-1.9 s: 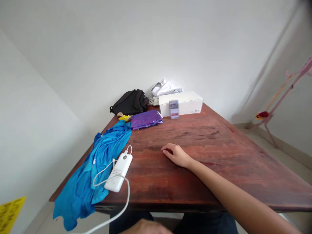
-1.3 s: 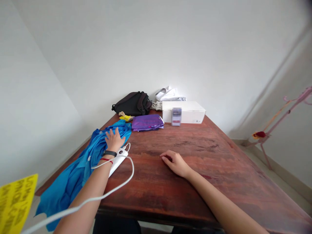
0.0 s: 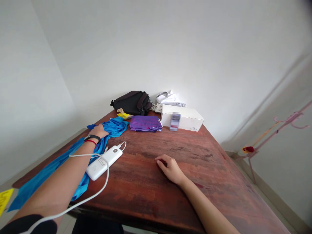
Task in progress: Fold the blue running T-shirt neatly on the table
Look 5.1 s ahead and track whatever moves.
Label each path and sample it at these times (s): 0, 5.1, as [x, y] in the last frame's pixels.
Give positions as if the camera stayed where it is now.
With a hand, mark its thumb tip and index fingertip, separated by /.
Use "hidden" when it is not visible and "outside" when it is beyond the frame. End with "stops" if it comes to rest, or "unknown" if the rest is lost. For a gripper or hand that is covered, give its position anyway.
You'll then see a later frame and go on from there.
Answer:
turquoise garment: [73, 159] [222, 161]
left hand: [109, 125]/[107, 122] [160, 166]/[164, 159]
right hand: [158, 161]/[155, 161] [208, 126]/[209, 128]

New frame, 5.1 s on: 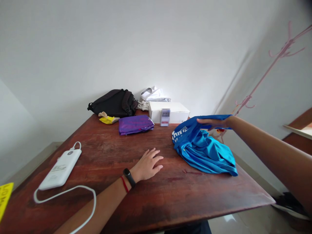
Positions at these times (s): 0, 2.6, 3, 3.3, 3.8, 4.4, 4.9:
blue Yantai Marathon T-shirt: [191, 129] hidden [152, 175] [152, 181] [153, 185] [156, 198] [156, 198]

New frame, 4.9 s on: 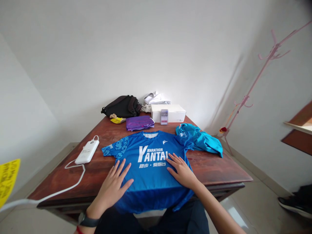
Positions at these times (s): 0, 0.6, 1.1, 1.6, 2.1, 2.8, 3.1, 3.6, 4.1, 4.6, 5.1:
left hand: [131, 180]/[131, 163] [146, 166]/[144, 153] [146, 151]/[143, 143] unknown
right hand: [168, 168]/[165, 159] [159, 159]/[156, 150] [159, 148]/[160, 142] unknown

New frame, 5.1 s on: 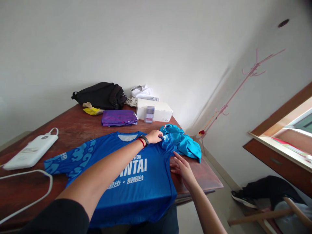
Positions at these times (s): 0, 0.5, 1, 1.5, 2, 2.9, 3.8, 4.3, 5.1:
left hand: [160, 141]/[163, 141] [158, 138]/[155, 137] [156, 147]/[159, 141] [145, 143]/[149, 142] [143, 152]/[155, 148] [132, 147]/[137, 151] [140, 164]/[146, 150] [140, 165]/[146, 149] [141, 159]/[141, 160]
right hand: [173, 157]/[173, 152] [155, 178]/[148, 169] [155, 182]/[148, 171] [159, 173]/[152, 168] [155, 136]/[151, 135] [156, 136]/[152, 133] [150, 140]/[147, 135] [146, 149]/[145, 137] [148, 140]/[145, 145]

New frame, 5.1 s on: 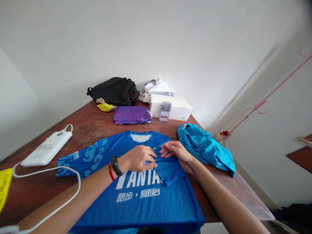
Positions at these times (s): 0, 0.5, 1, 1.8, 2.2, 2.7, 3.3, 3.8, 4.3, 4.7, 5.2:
blue Yantai Marathon T-shirt: [138, 185] [138, 185] [138, 185] [138, 185] [140, 188] [141, 189] [141, 187] [140, 190] stops
left hand: [157, 166]/[156, 166] [157, 162]/[157, 164] [158, 158]/[159, 160] [71, 179]/[67, 169] [79, 170]/[81, 160] [77, 168]/[69, 173] [86, 161]/[80, 166] [73, 161]/[70, 170] [103, 175]/[101, 183] [102, 190]/[109, 167] [82, 188]/[95, 184]
right hand: [165, 144]/[161, 148] [169, 143]/[164, 147] [171, 143]/[164, 145] [167, 147]/[160, 148] [169, 147]/[162, 147] [171, 148]/[163, 148] [170, 148]/[162, 148] [170, 148]/[162, 148] [170, 150]/[160, 148] [169, 150]/[160, 149] [167, 150]/[159, 149]

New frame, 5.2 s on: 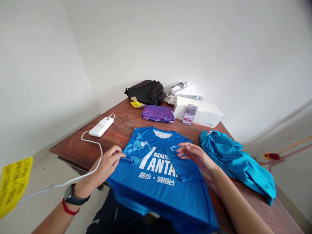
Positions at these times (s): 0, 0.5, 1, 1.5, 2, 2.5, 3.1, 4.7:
left hand: [119, 156]/[127, 157] [123, 163]/[129, 158] [150, 145]/[151, 146] [156, 141]/[155, 144] [154, 146]/[159, 141] [155, 148]/[161, 144] [149, 134]/[150, 124] [144, 223]/[155, 224]
right hand: [186, 147]/[179, 145] [182, 149]/[176, 148] [182, 149]/[176, 148] [181, 148]/[176, 148] [182, 144]/[177, 145] [165, 160]/[163, 147] [131, 174]/[133, 156] [206, 233]/outside

